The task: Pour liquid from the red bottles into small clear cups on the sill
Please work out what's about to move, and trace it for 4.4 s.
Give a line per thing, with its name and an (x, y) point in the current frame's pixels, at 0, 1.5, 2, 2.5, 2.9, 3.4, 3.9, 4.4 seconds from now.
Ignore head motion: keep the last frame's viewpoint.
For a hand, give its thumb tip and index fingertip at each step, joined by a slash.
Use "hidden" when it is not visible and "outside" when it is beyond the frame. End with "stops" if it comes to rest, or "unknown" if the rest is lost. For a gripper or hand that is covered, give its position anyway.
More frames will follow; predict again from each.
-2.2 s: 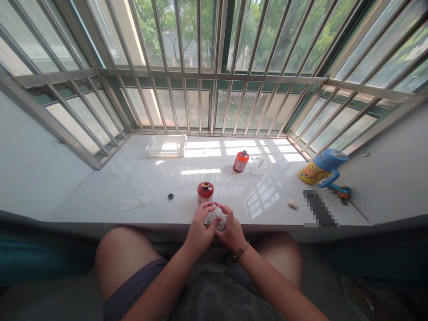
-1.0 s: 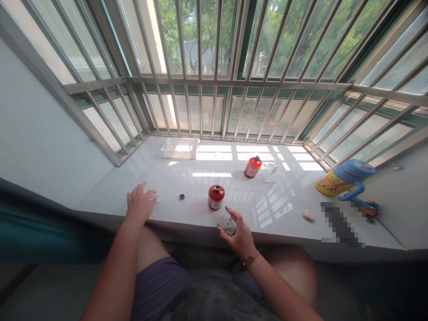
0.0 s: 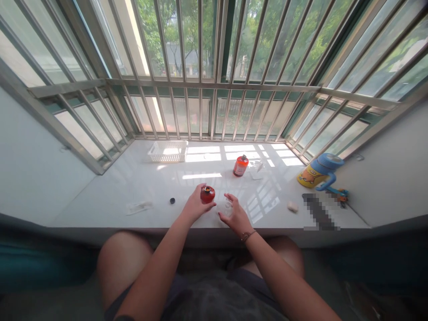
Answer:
large red bottle: (207, 195) (226, 294) (236, 266) (244, 243) (249, 234) (250, 219) (241, 216) (238, 215)
small clear square bottle: (226, 210) (227, 209) (227, 209) (227, 209) (227, 207) (212, 220) (214, 226) (211, 226)
left hand: (214, 204)/(205, 185) outside/(249, 291) (220, 240)/(231, 214) (233, 218)/(219, 194) (230, 216)/(223, 198) (212, 232)/(205, 204) (217, 241)/(210, 211) (216, 239)/(208, 211)
right hand: (220, 213)/(227, 195) outside/(210, 280) (254, 320)/(225, 248) (233, 266)/(243, 226) (237, 249)/(251, 219) (240, 230)/(252, 207) (240, 222)/(239, 203) (243, 218)/(234, 202)

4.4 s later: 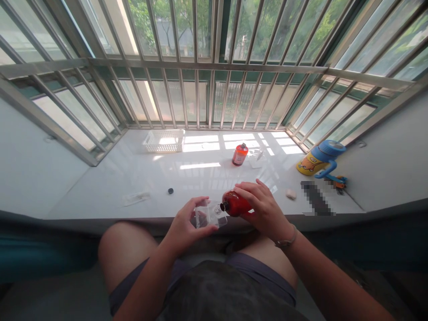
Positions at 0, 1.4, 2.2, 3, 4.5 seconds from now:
large red bottle: (237, 203) (238, 198) (237, 197) (237, 197) (239, 193)
right hand: (242, 206)/(233, 190) (244, 201)/(229, 189) (242, 200)/(229, 189) (242, 198)/(229, 189) (243, 196)/(230, 189)

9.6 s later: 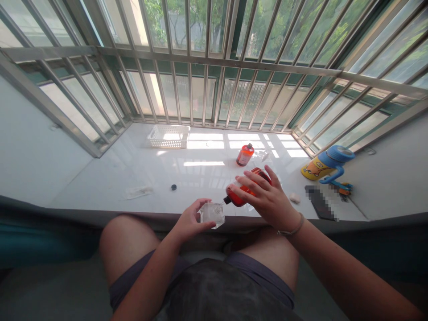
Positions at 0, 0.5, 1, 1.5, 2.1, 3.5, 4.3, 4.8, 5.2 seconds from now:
large red bottle: (245, 189) (245, 188) (243, 187) (243, 187) (241, 187) (241, 199) (236, 192) stops
small clear square bottle: (212, 214) (212, 214) (212, 213) (213, 213) (212, 213) (208, 203) (201, 189) stops
left hand: (215, 224)/(211, 203) (215, 224)/(211, 203) (214, 223)/(210, 202) (215, 224)/(211, 202) (215, 224)/(211, 202) (212, 212)/(206, 193) (203, 195)/(198, 179) (174, 189)/(170, 183) (180, 190)/(180, 187)
right hand: (248, 192)/(232, 189) (245, 193)/(231, 189) (244, 192)/(229, 190) (243, 192)/(228, 190) (240, 192)/(226, 191) (232, 206)/(245, 189) (228, 197)/(239, 183) stops

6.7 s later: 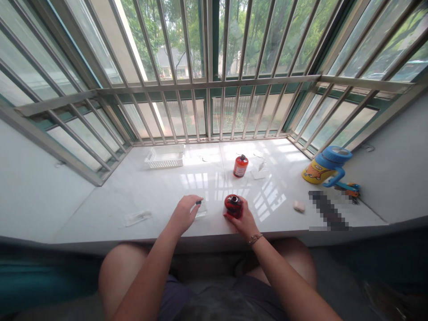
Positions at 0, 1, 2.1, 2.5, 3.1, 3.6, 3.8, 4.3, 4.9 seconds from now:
left hand: (199, 205)/(204, 201) (211, 207)/(201, 194) (198, 203)/(196, 199) (198, 206)/(199, 199) (211, 211)/(201, 197) (209, 206)/(201, 196) stops

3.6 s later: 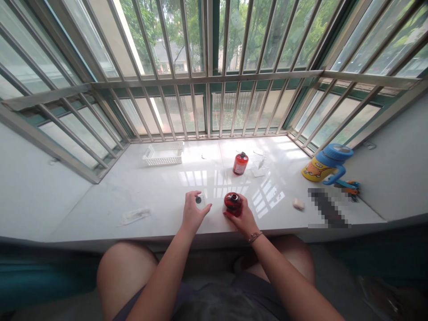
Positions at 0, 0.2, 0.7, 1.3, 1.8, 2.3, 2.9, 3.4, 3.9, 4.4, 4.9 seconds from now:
white pump cap with tube: (145, 212) (145, 212) (145, 212) (145, 212) (145, 212) (145, 212) (146, 211) (179, 190) (230, 187) (238, 195) (236, 196)
left hand: (208, 204)/(200, 194) (208, 204)/(201, 194) (207, 205)/(200, 194) (207, 205)/(198, 193) (207, 205)/(201, 194) (208, 206)/(202, 196) (143, 213)/(148, 203) (184, 195)/(177, 186) (230, 191)/(222, 183) (237, 199)/(233, 190) (242, 205)/(230, 190)

